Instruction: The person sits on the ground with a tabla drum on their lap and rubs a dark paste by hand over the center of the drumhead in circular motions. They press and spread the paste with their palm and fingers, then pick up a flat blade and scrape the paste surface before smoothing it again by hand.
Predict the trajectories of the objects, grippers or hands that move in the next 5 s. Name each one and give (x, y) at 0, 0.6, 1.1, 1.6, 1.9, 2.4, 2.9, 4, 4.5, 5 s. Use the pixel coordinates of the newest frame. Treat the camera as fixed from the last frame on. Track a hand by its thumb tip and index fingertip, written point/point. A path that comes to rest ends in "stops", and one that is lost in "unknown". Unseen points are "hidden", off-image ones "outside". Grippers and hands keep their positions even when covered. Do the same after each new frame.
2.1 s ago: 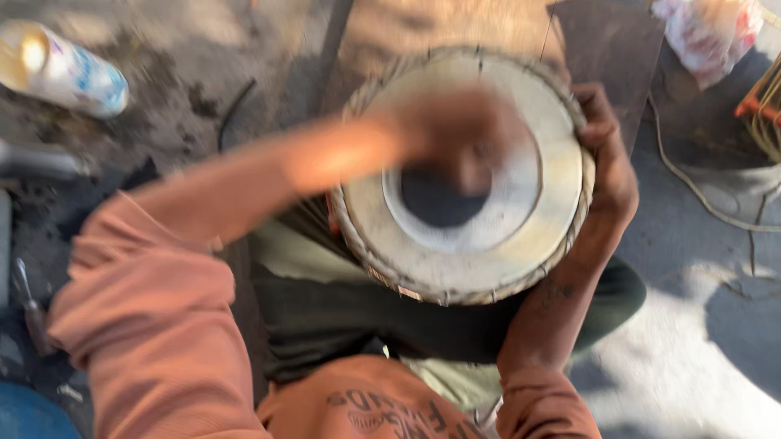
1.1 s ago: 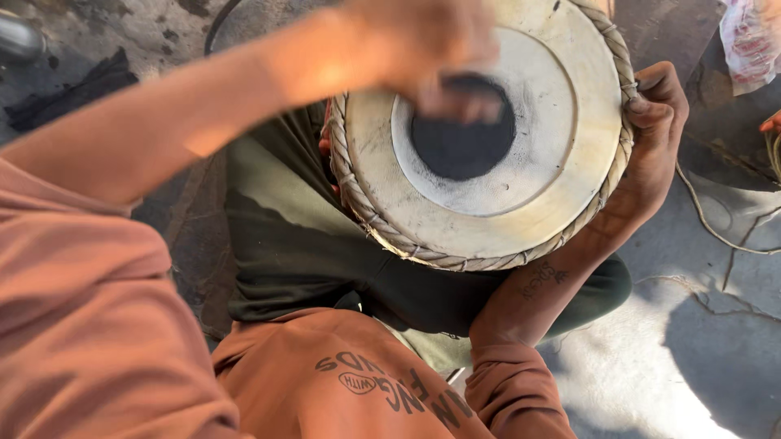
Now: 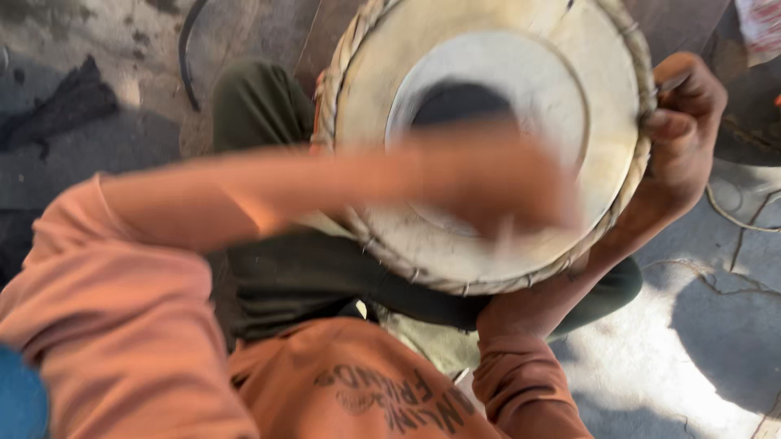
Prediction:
tabla drum: (488, 134) (476, 122) (476, 120) (482, 123) (489, 125) (497, 133) (495, 138) (494, 123) stops
smooth black polishing stone: hidden hidden hidden hidden hidden hidden hidden hidden (238, 161) (258, 171)
left hand: (513, 216)/(513, 206) (493, 150)/(495, 139) (475, 243)/(471, 233) (487, 209)/(481, 198) (478, 151)/(483, 139) (516, 255)/(531, 253) (508, 207)/(528, 201) (538, 194)/(543, 192) (229, 121)/(210, 140) (224, 115)/(219, 144)
right hand: (663, 108)/(652, 106) (645, 107)/(646, 94) (653, 109)/(655, 94) (653, 113)/(648, 94) (655, 117)/(651, 103) (651, 127)/(647, 113) (650, 129)/(648, 112) (678, 131)/(676, 112) (679, 142)/(681, 113) (657, 135)/(780, 84)

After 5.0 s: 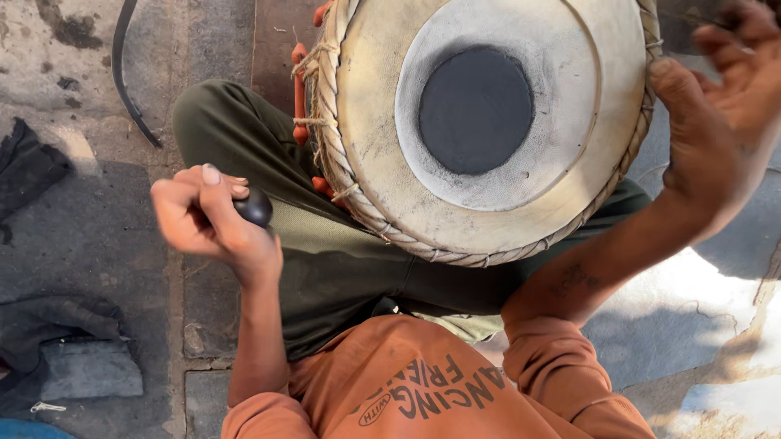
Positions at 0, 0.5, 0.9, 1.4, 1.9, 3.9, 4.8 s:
tabla drum: (483, 98) (493, 97) (493, 97) (504, 88) (498, 101) (479, 84) (482, 78)
smooth black polishing stone: (253, 209) (406, 195) (469, 217) hidden hidden hidden hidden
left hand: (199, 161)/(204, 192) (371, 216)/(358, 166) (372, 308)/(321, 226) (405, 228)/(352, 174) (430, 228)/(377, 152) (492, 168)/(525, 62) (490, 171)/(518, 67)
right hand: (650, 74)/outside (423, 224)/(418, 171) (463, 176)/(453, 166) (440, 152)/(441, 99) (655, 57)/(621, 60) (579, 90)/(580, 75) (565, 82)/(569, 67)

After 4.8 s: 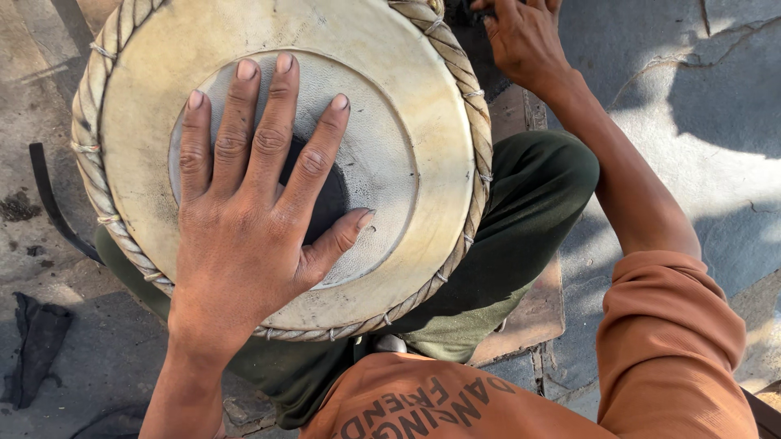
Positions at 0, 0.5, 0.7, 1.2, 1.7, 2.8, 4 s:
left hand: (370, 216)/(341, 108) (370, 226)/(343, 119) (372, 225)/(342, 122) stops
right hand: (489, 27)/(486, 10) (495, 36)/(485, 17) (490, 51)/(483, 36) (495, 47)/(494, 28) (506, 48)/(496, 35) (486, 40)/(481, 32) (484, 29)/(488, 12)

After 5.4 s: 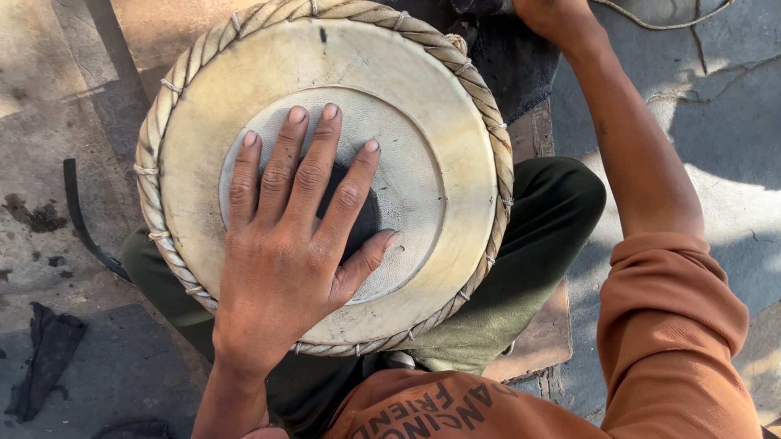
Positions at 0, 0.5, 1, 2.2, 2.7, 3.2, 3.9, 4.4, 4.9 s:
tabla drum: (325, 180) (333, 180) (346, 189) (346, 207) (350, 209) (349, 212) (348, 204) (351, 202) (354, 200)
left hand: (394, 238)/(372, 152) (393, 243)/(359, 144) (256, 174)/(161, 50) (275, 167)/(231, 106) (276, 163)/(234, 101) (266, 166)/(220, 101) (257, 164)/(213, 96) (255, 163)/(215, 93) (245, 160)/(209, 87)

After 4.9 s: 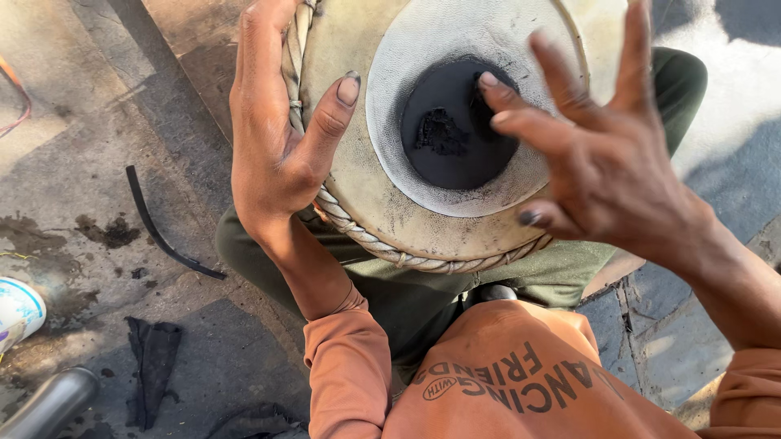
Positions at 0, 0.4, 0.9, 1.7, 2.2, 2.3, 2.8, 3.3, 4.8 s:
tabla drum: (471, 104) (474, 104) (483, 105) (482, 106) (474, 112) (470, 109) (479, 108) (483, 109) (494, 102)
left hand: (353, 86)/(306, 12) (356, 82)/(311, 16) (364, 83)/(310, 12) (364, 88)/(312, 18) (361, 88)/(310, 12) (359, 88)/(310, 15) (367, 96)/(307, 27) (362, 97)/(309, 35) (367, 81)/(283, 21)
right hand: (530, 222)/(530, 137) (502, 178)/(509, 162) (483, 188)/(514, 155) (498, 194)/(521, 172) (530, 192)/(531, 155) (546, 173)/(543, 141) (553, 146)/(525, 111) (539, 159)/(485, 140) (550, 161)/(504, 146)

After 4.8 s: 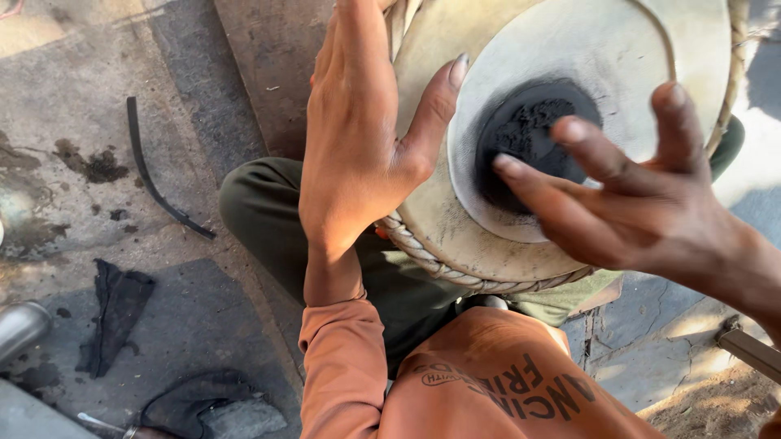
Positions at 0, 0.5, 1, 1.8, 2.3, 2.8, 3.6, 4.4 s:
tabla drum: (549, 122) (545, 122) (547, 126) (524, 117) (513, 121) (481, 118) (489, 127) (494, 121)
left hand: (441, 72)/outside (436, 61)/(373, 6) (438, 60)/(385, 6) (404, 60)/(366, 38) (384, 64)/(350, 41) (298, 56)/outside (406, 111)/(361, 52) (417, 114)/(367, 61)
right hand: (582, 191)/(543, 167) (567, 183)/(531, 156) (569, 194)/(533, 175) (555, 180)/(529, 140) (536, 172)/(546, 127) (607, 94)/(617, 38) (532, 225)/(506, 186) (523, 187)/(497, 158)

